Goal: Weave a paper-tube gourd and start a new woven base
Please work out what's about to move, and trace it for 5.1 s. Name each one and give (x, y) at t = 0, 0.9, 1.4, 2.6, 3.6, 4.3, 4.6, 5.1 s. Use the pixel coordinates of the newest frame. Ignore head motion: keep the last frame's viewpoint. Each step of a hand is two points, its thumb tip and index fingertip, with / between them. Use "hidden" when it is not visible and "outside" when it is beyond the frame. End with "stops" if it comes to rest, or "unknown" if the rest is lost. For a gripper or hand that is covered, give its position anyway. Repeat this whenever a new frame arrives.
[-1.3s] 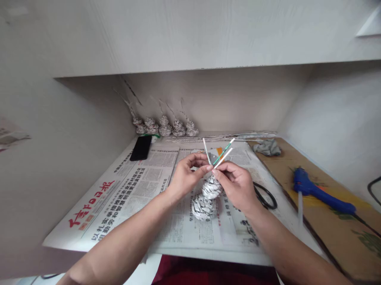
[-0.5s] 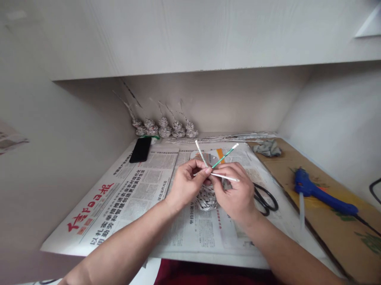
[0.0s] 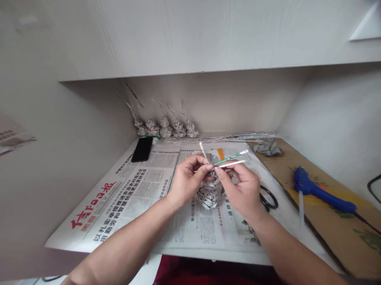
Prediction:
woven paper-tube gourd with green-tipped stem: (209, 192) (209, 197) (207, 194) (208, 193) (209, 194) (204, 193) (200, 189) (202, 190)
left hand: (214, 165)/(209, 168) (222, 176)/(214, 174) (217, 169)/(212, 168) (216, 167)/(213, 167) (219, 172)/(216, 168) (213, 165)/(208, 165) (207, 159)/(206, 161) (210, 162)/(206, 162)
right hand: (217, 171)/(218, 168) (220, 170)/(221, 167) (219, 173)/(217, 168) (218, 169)/(219, 166) (219, 167)/(218, 166) (212, 160)/(213, 163) (208, 154)/(210, 159) (211, 160)/(212, 162)

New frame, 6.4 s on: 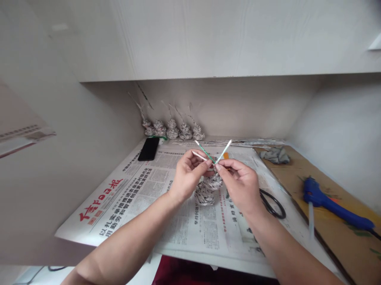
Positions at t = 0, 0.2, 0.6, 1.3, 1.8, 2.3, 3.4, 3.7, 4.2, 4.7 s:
left hand: (213, 162)/(207, 158) (213, 162)/(210, 158) (214, 163)/(215, 162) (214, 162)/(210, 160) (216, 165)/(215, 163) (216, 165)/(213, 163) (215, 164)/(211, 165) (215, 165)/(213, 166) (221, 170)/(216, 169) (217, 167)/(213, 165)

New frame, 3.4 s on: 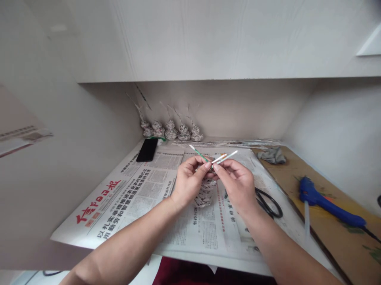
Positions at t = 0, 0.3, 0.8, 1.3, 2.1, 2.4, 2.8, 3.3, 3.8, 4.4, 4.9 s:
woven paper-tube gourd with green-tipped stem: (205, 192) (205, 190) (204, 181) (203, 183) (201, 185) (202, 186) (203, 185) (205, 185) (209, 186) (207, 183) (207, 183)
left hand: (213, 164)/(210, 165) (213, 165)/(211, 166) (219, 170)/(215, 169) (216, 167)/(211, 165) (215, 167)/(211, 168) (216, 168)/(211, 168) (217, 168)/(211, 168) (218, 169)/(217, 164) (221, 174)/(219, 170) (216, 168)/(214, 169) (215, 166)/(212, 165)
right hand: (214, 165)/(216, 167) (215, 166)/(218, 166) (219, 164)/(219, 166) (218, 164)/(216, 161) (219, 168)/(216, 164) (217, 168)/(215, 164) (221, 169)/(215, 166) (222, 172)/(211, 168) (219, 165)/(216, 161) (217, 166)/(219, 163) (219, 163)/(216, 163)

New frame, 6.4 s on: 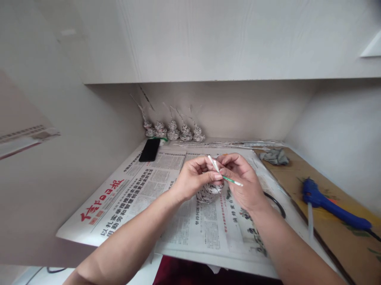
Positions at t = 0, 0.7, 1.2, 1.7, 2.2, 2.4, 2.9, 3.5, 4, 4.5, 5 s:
woven paper-tube gourd with green-tipped stem: (208, 190) (207, 185) (206, 185) (209, 186) (208, 185) (209, 184) (208, 184) (207, 184) (205, 184) (201, 205) (201, 210)
left hand: (224, 175)/(219, 170) (217, 167)/(217, 165) (218, 167)/(215, 165) (217, 167)/(215, 165) (217, 166)/(213, 164) (217, 168)/(217, 164) (220, 170)/(219, 165) (217, 169)/(219, 168) (213, 162)/(211, 163) (208, 157)/(203, 166) (210, 159)/(204, 166)
right hand: (219, 170)/(224, 164) (220, 163)/(222, 165) (220, 167)/(222, 169) (220, 166)/(221, 168) (222, 168)/(221, 166) (222, 167)/(221, 166) (223, 168)/(220, 168) (218, 169)/(221, 162) (226, 170)/(226, 158) (205, 176)/(204, 177) (203, 178)/(203, 183)

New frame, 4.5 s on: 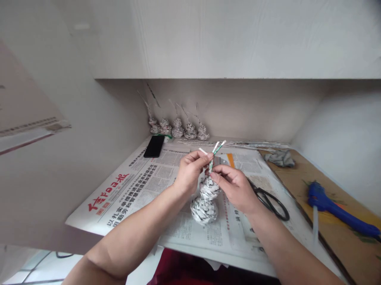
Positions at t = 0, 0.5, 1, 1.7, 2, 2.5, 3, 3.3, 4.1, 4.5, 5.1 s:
woven paper-tube gourd with green-tipped stem: (205, 202) (205, 207) (217, 183) (216, 178) (215, 180) (212, 195) (206, 204) (206, 210) (200, 202) (202, 201) (206, 198)
left hand: (214, 155)/(208, 164) (216, 157)/(209, 164) (218, 160)/(216, 163) (215, 156)/(209, 163) (215, 155)/(212, 160) (212, 152)/(208, 160) (215, 155)/(211, 161) (218, 157)/(213, 163) (216, 157)/(211, 163) (220, 161)/(216, 165) (216, 156)/(211, 161)
right hand: (211, 173)/(209, 175) (209, 176)/(208, 180) (215, 172)/(209, 170) (211, 176)/(206, 173) (213, 171)/(211, 168) (210, 175)/(210, 168) (210, 176)/(207, 171) (211, 176)/(207, 172) (214, 173)/(209, 173) (210, 176)/(216, 181) (218, 167)/(212, 170)

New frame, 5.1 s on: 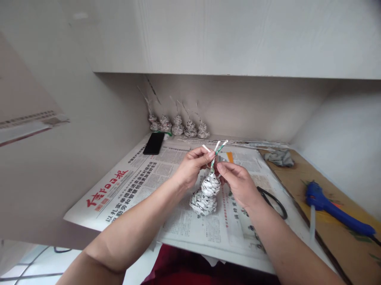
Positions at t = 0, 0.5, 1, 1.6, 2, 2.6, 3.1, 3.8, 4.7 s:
woven paper-tube gourd with green-tipped stem: (206, 196) (206, 199) (205, 195) (202, 190) (202, 193) (201, 195) (205, 198) (204, 190) (209, 188)
left hand: (216, 154)/(212, 159) (222, 159)/(216, 164) (215, 153)/(213, 160) (210, 148)/(209, 152) (218, 154)/(216, 157) (219, 157)/(217, 163) (225, 163)/(223, 165) (226, 164)/(221, 167) (228, 171)/(225, 171)
right hand: (218, 165)/(212, 168) (212, 172)/(213, 174) (217, 165)/(215, 166) (222, 160)/(222, 162) (219, 153)/(219, 148) (222, 160)/(225, 150) (228, 162)/(227, 161) (253, 174)/(249, 167) (318, 219)/(309, 210)

